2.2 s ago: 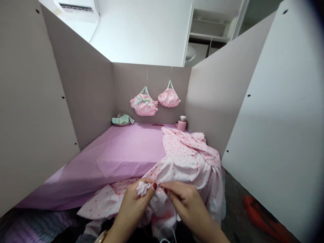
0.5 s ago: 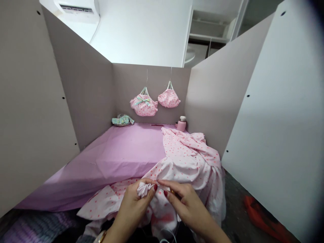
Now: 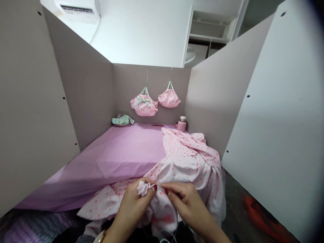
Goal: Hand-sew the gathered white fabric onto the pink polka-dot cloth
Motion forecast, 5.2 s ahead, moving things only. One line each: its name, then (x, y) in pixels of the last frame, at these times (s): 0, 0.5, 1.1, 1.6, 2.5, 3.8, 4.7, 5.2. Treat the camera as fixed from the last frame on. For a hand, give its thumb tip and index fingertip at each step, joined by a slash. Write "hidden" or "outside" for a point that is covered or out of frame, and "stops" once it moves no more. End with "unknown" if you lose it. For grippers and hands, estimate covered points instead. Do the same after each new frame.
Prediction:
pink polka-dot cloth with gathered edge: (158, 199) (158, 199) (159, 200) (159, 200) (159, 206) (131, 178) (152, 201) (151, 202)
sewing needle with white thread: (159, 185) (159, 185) (160, 185) (161, 186) (162, 188) (133, 201) (151, 182) (154, 185)
left hand: (156, 186)/(157, 188) (156, 187)/(157, 188) (157, 187)/(157, 190) (159, 186)/(157, 190) (161, 189)/(159, 192) (117, 153)/(116, 154) (153, 185)/(153, 188) (152, 184)/(151, 186)
right hand: (168, 193)/(155, 186) (168, 193)/(156, 187) (167, 192)/(156, 186) (169, 194)/(158, 188) (163, 189)/(161, 186) (157, 219)/(143, 208) (154, 182)/(151, 187) (159, 188)/(154, 193)

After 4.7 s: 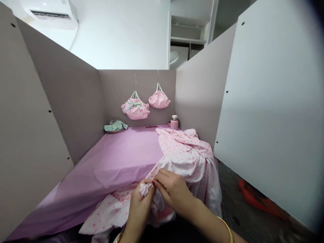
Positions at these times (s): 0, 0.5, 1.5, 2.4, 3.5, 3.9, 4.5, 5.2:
pink polka-dot cloth with gathered edge: (157, 199) (156, 200) (151, 201) (151, 205) (151, 205) (153, 197) (157, 197) (163, 202)
sewing needle with white thread: (153, 182) (157, 183) (153, 191) (150, 189) (152, 190) (156, 208) (164, 183) (167, 184)
left hand: (156, 184)/(156, 188) (154, 183)/(154, 186) (147, 184)/(148, 183) (149, 184)/(150, 183) (151, 184)/(150, 185) (150, 184)/(150, 185) (153, 187)/(153, 188) (158, 189)/(156, 193)
right hand: (156, 182)/(154, 187) (162, 184)/(159, 190) (155, 199)/(158, 205) (152, 192)/(151, 198) (150, 197)/(154, 202) (162, 234)/(162, 233) (162, 186)/(158, 182) (168, 185)/(169, 189)

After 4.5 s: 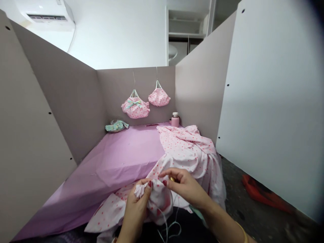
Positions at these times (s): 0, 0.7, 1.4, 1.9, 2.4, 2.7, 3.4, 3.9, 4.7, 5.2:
pink polka-dot cloth with gathered edge: (157, 194) (164, 198) (161, 198) (161, 198) (162, 200) (162, 199) (158, 201) (158, 203) (157, 198) (162, 196)
sewing needle with white thread: (164, 180) (167, 181) (162, 183) (161, 183) (161, 183) (161, 183) (158, 187) (157, 187) (160, 189) (168, 176)
left hand: (153, 184)/(153, 185) (158, 186)/(157, 190) (156, 185)/(158, 186) (157, 186)/(158, 184) (157, 186)/(158, 189) (158, 186)/(157, 188) stops
right hand: (162, 183)/(158, 179) (168, 182)/(170, 185) (166, 187)/(156, 186) (166, 187)/(157, 187) (166, 188)/(155, 185) (169, 186)/(157, 184) (160, 189)/(159, 192) (159, 192)/(158, 193) (163, 190)/(161, 194) (167, 179)/(169, 186)

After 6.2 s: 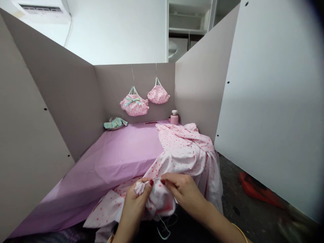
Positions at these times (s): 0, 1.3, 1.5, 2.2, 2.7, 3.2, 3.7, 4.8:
pink polka-dot cloth with gathered edge: (158, 194) (158, 195) (159, 195) (159, 196) (160, 200) (159, 200) (152, 191) (154, 200)
sewing needle with white thread: (159, 179) (158, 181) (158, 181) (159, 181) (161, 185) (160, 184) (166, 179) (151, 183)
left hand: (153, 182)/(154, 184) (154, 183)/(154, 185) (154, 183)/(153, 185) (155, 183)/(154, 187) (157, 185)/(158, 189) (157, 183)/(160, 183) (143, 175)/(142, 175) (148, 189)/(155, 185)
right hand: (164, 181)/(159, 186) (164, 187)/(152, 183) (164, 187)/(152, 183) (164, 186)/(154, 186) (164, 188)/(160, 190) (162, 184)/(161, 185) (167, 176)/(164, 171) (155, 184)/(150, 185)

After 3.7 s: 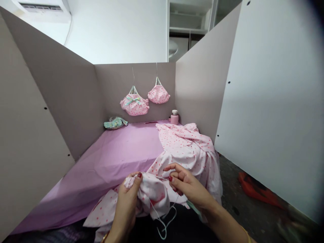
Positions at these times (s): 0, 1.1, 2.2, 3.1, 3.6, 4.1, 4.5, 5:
pink polka-dot cloth with gathered edge: (152, 191) (154, 200) (153, 192) (157, 193) (152, 200) (155, 195) (155, 194) (159, 198)
sewing needle with white thread: (166, 179) (151, 183) hidden (208, 221) (153, 190) (162, 197) (179, 219) (158, 181)
left hand: (143, 175)/(142, 175) (148, 189)/(155, 184) (143, 176)/(146, 180) (147, 178)/(148, 180) (148, 179)/(149, 181) (148, 177)/(149, 180) (147, 177)/(148, 180) (154, 183)/(156, 185)
right hand: (167, 176)/(165, 171) (155, 184)/(151, 185) unknown

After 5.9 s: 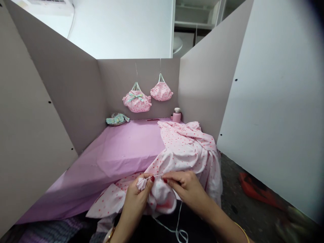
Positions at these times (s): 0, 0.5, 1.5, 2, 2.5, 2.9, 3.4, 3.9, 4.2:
sewing needle with white thread: (159, 176) (160, 176) (161, 176) (162, 177) (162, 178) (162, 179) (161, 179) (166, 178) (165, 210)
left hand: (154, 177)/(156, 180) (154, 178)/(156, 179) (156, 179)/(157, 182) (157, 178)/(156, 181) (158, 179)/(158, 182) (159, 181)/(159, 182) (159, 180)/(160, 182) (150, 174)/(151, 176) (147, 172)/(147, 176)
right hand: (167, 181)/(158, 181) (167, 181)/(158, 180) (168, 182)/(157, 177) (165, 181)/(158, 178) (165, 182)/(161, 181) (165, 183)/(161, 183) (163, 181)/(162, 182) (166, 179)/(163, 174) (171, 188)/(166, 188)

